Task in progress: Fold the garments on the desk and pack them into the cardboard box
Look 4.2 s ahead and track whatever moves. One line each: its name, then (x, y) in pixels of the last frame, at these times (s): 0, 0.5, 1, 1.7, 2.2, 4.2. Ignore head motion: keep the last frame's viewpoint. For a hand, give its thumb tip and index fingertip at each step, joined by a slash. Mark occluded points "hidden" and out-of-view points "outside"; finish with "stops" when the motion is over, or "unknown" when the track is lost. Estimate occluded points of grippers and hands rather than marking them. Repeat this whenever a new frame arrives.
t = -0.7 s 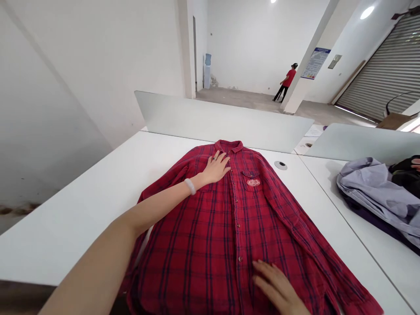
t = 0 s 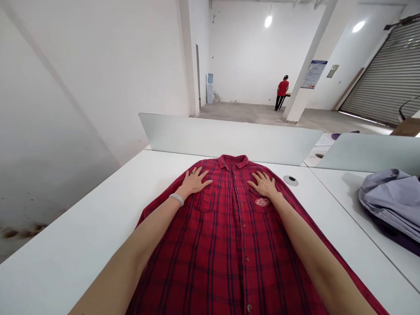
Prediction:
red plaid shirt: (231, 227) (232, 226) (233, 242) (235, 249) (237, 249) (229, 228)
left hand: (212, 181)/(208, 170) (218, 193)/(215, 179) outside/(228, 310) outside outside unknown
right hand: (249, 181)/(252, 174) (247, 197)/(248, 184) outside outside outside (251, 173)/(249, 168)

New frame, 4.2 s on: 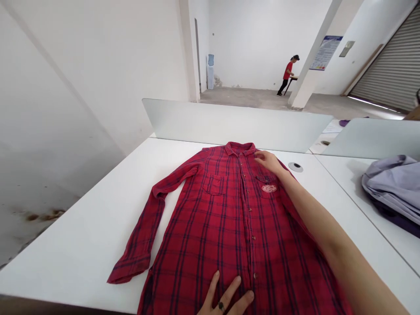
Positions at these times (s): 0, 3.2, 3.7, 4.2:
right hand: (256, 160)/(254, 155) (399, 232)/(407, 231) unknown

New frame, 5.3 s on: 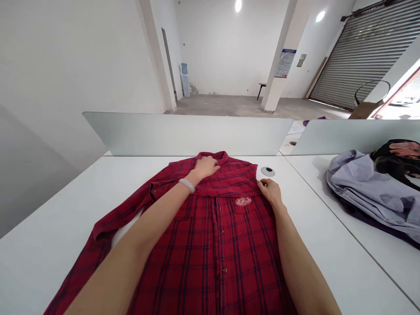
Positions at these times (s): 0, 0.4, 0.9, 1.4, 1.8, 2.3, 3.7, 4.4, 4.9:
left hand: (220, 168)/(218, 167) (262, 163)/(260, 165) (265, 165)/(261, 167) (193, 177)/(186, 179) (189, 169)/(183, 172) (173, 174)/(172, 173) (75, 264)/(68, 271) unknown
right hand: (258, 181)/(257, 185) (264, 181)/(262, 188) (261, 194)/(263, 195) (259, 188)/(265, 195) (259, 189)/(266, 196) (259, 189)/(265, 195) (258, 187)/(257, 188) stops

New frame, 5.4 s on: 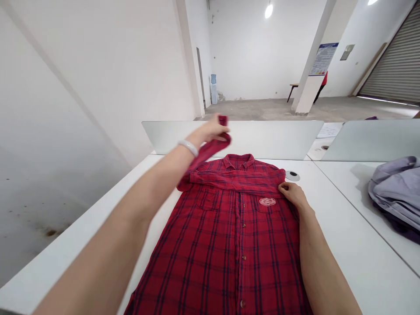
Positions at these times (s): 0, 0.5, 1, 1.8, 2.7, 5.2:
left hand: (229, 129)/(223, 118) (199, 181)/(197, 164) (193, 189)/(191, 171) (188, 186)/(195, 171) (203, 186)/(203, 176) unknown
right hand: (280, 188)/(278, 189) (278, 181)/(277, 183) (261, 166)/(268, 167) (277, 175)/(278, 172) (265, 180)/(269, 173) unknown

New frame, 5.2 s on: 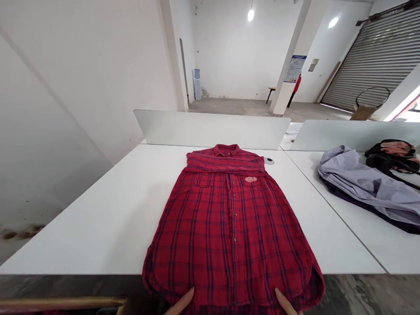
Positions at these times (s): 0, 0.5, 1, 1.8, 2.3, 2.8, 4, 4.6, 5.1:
red plaid shirt: hidden hidden (227, 191) (226, 171) (224, 175) (224, 203) stops

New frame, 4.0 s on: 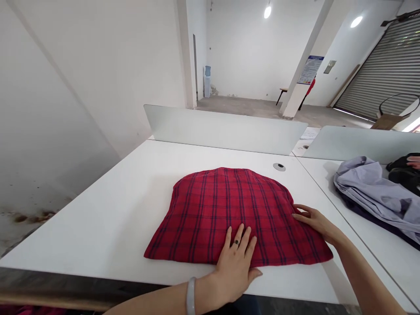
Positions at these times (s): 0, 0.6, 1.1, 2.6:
red plaid shirt: (234, 212) (234, 213) (234, 215) (202, 223)
left hand: (262, 267)/(256, 234) (186, 258)/(199, 256) (221, 260)/(230, 241) (164, 256)/(173, 253)
right hand: (292, 213)/(290, 206) (311, 268)/(303, 258) (316, 226)/(313, 218) (195, 195)/(194, 193)

